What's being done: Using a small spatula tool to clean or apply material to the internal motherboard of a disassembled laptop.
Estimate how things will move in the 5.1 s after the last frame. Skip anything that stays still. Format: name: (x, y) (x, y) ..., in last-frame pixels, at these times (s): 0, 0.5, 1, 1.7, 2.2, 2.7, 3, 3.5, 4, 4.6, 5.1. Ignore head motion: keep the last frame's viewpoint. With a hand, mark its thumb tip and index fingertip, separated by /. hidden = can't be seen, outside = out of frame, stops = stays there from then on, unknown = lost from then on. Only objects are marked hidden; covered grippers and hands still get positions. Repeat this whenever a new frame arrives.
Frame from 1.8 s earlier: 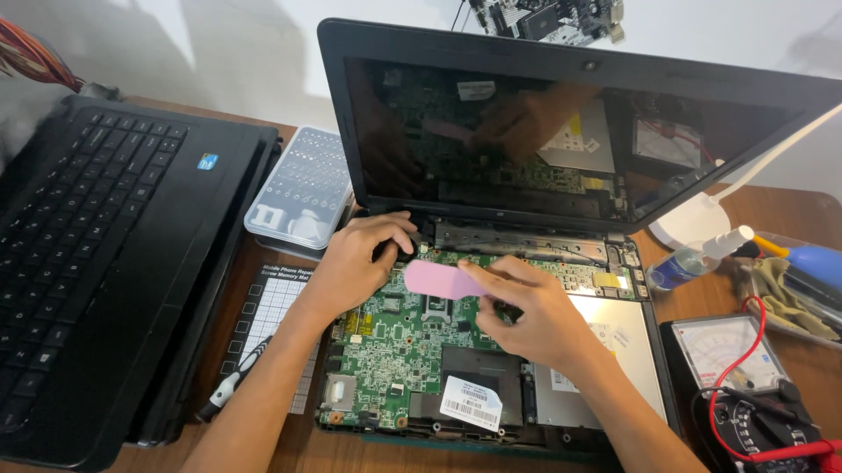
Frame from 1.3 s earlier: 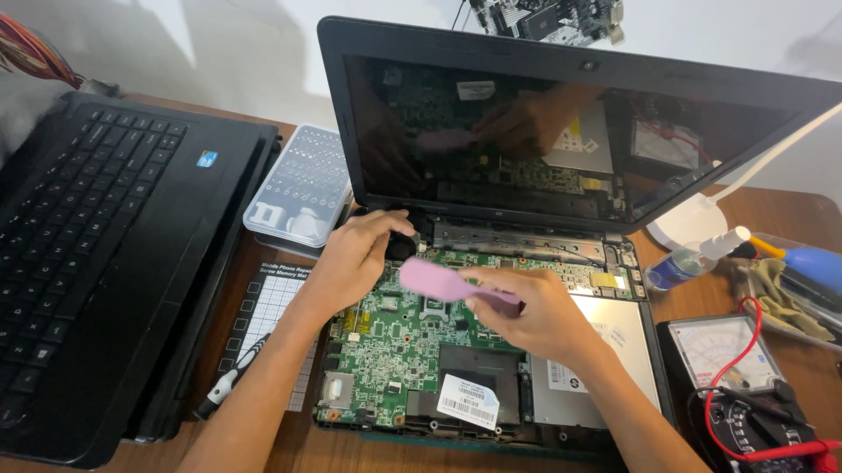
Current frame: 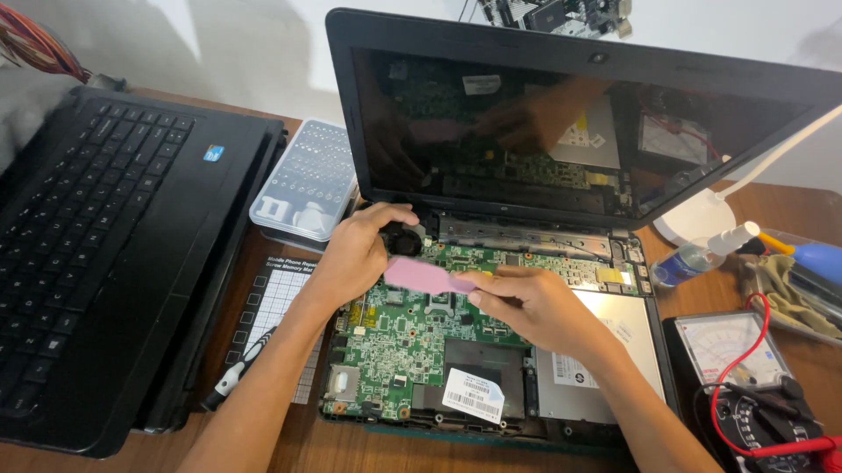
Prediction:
pink plastic brush: (447, 281) (446, 278) (439, 273) (441, 285) (444, 284) (442, 288) (444, 280) (444, 278) (443, 278) (447, 300) (459, 313)
left hand: (372, 232)/(415, 221) (387, 213)/(420, 220) (370, 203)/(423, 222) (370, 206)/(421, 226) (373, 204)/(421, 227) stops
right hand: (477, 298)/(464, 280) (471, 303)/(456, 271) (474, 293)/(456, 265) (476, 302)/(457, 275) (476, 303)/(459, 276) (473, 304)/(457, 273) (475, 298)/(459, 268) (473, 297)/(461, 266) (471, 296)/(461, 269) (474, 306)/(476, 303) (484, 281)/(504, 311)

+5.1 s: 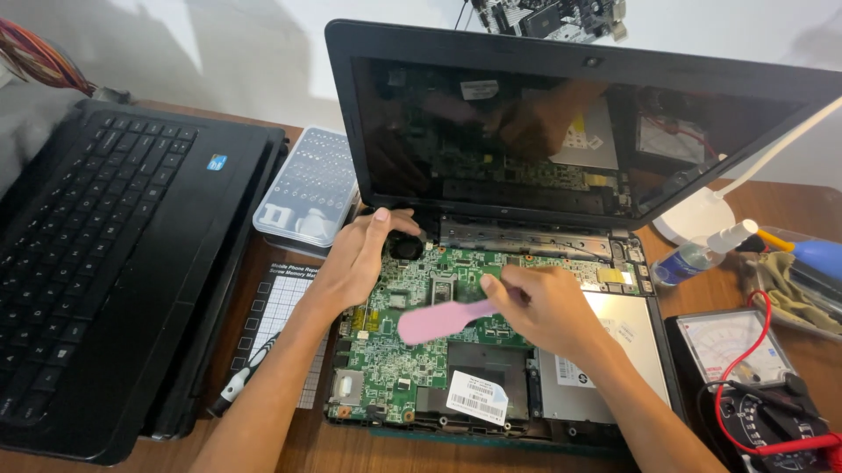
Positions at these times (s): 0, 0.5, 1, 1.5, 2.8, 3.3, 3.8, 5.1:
pink plastic brush: (460, 314) (470, 287) (486, 286) (483, 273) (465, 310) (464, 299) (473, 283) (464, 327)
left hand: (374, 202)/(423, 228) (380, 208)/(423, 233) (401, 234)/(421, 230) (396, 237)/(422, 232) stops
right hand: (485, 282)/(506, 312) (498, 268)/(512, 301) (518, 266)/(530, 298) (514, 260)/(523, 293) (488, 284)/(508, 308) (485, 280)/(505, 301) (498, 265)/(522, 295) (481, 295)/(510, 320)

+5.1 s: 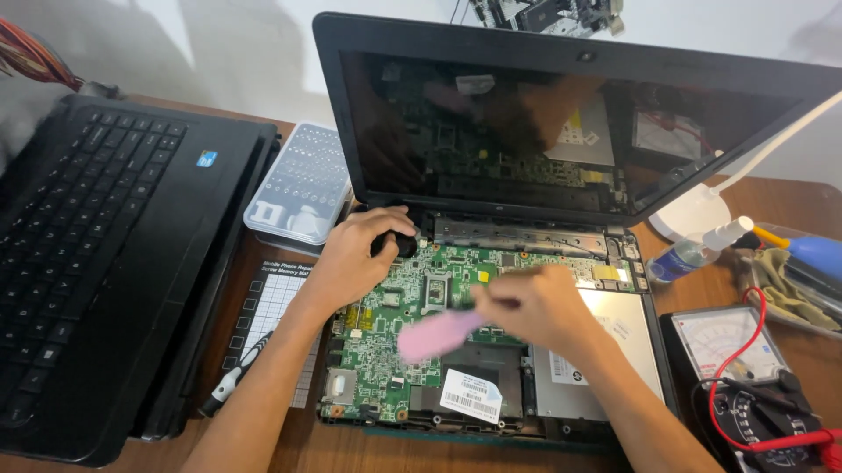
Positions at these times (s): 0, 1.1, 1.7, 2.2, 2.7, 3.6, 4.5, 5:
pink plastic brush: (458, 326) (442, 299) (444, 269) (454, 274) (454, 290) (436, 304) (420, 316) (423, 339)
left hand: (389, 235)/(415, 235) (382, 221)/(415, 227) (377, 220)/(413, 228) (382, 222)/(415, 230) (377, 234)/(416, 231) stops
right hand: (475, 293)/(504, 319) (468, 316)/(474, 294) (471, 284)/(465, 271) (473, 290)/(463, 277) (475, 302)/(460, 282) (463, 312)/(444, 292) (456, 322)/(442, 306) (457, 331)/(439, 320)

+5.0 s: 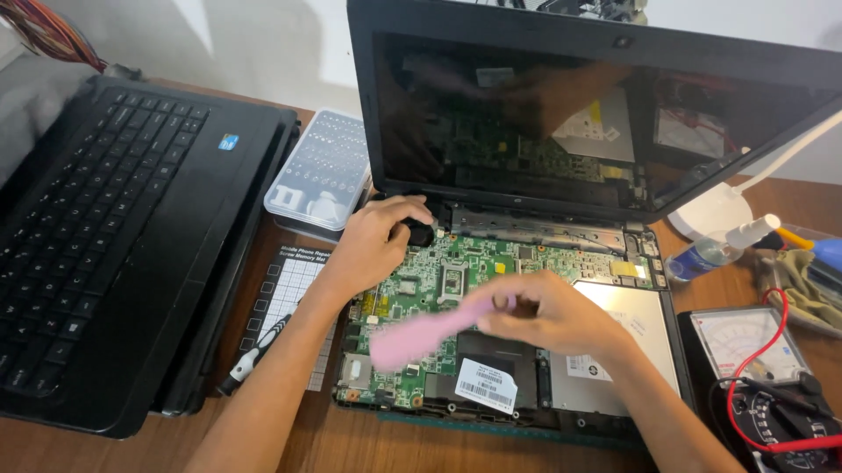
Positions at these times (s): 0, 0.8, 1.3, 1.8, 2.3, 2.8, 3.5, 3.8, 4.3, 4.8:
pink plastic brush: (441, 327) (457, 321) (480, 310) (499, 252) (490, 249) (475, 275) (456, 282) (453, 277) (480, 260) (480, 274)
right hand: (475, 320)/(456, 309) (494, 304)/(475, 291) (518, 286)/(497, 281) (527, 245)/(526, 243) (521, 247)/(517, 240) (498, 264)/(491, 262) (492, 298)/(477, 273) (489, 297)/(475, 277) (511, 273)/(494, 266) (496, 266)/(518, 286)

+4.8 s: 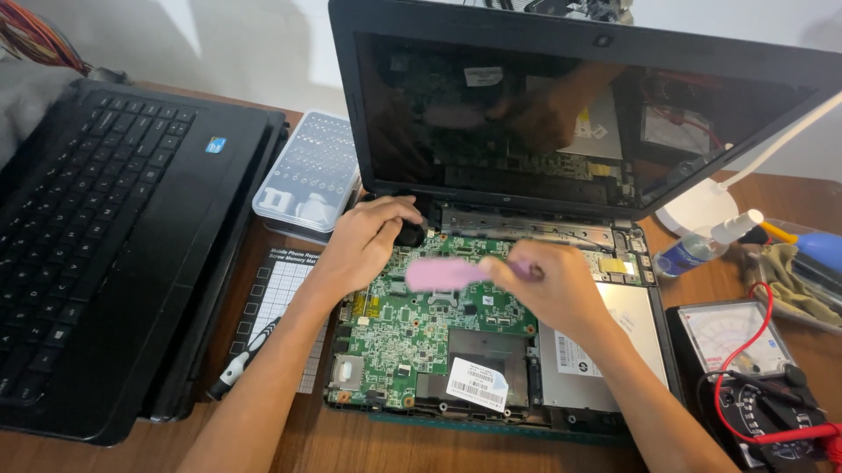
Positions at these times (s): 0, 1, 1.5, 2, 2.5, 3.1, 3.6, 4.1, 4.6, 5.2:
pink plastic brush: (471, 272) (470, 303) (480, 267) (482, 267) (477, 276) (493, 251) (479, 272) (479, 277) (489, 252) (477, 273)
right hand: (487, 264)/(509, 284) (493, 273)/(518, 306) (507, 250)/(521, 286) (511, 245)/(530, 284) (502, 257)/(510, 290) (519, 241)/(536, 271) (504, 256)/(517, 287) (499, 256)/(521, 288) (507, 243)/(532, 271) (498, 257)/(514, 285)

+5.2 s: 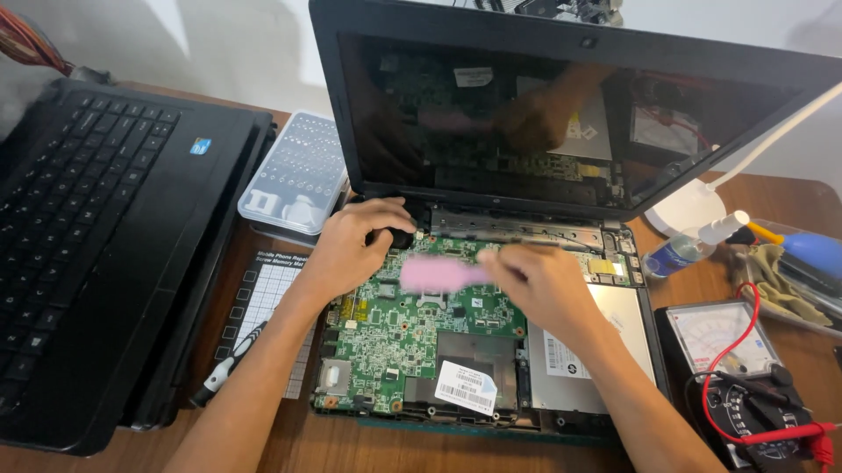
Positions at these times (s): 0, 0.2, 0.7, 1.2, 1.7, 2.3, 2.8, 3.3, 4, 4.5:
pink plastic brush: (466, 275) (466, 267) (489, 280) (484, 276) (484, 263) (507, 254) (514, 267) (519, 277) (512, 258) (514, 266)
right hand: (487, 258)/(502, 287) (483, 259)/(501, 286) (509, 251)/(530, 285) (512, 253)/(528, 286) (508, 244)/(524, 281) (508, 268)/(521, 261) (516, 279)/(500, 251) (527, 285)/(510, 262) (508, 275)/(511, 253) (507, 283)/(519, 280)

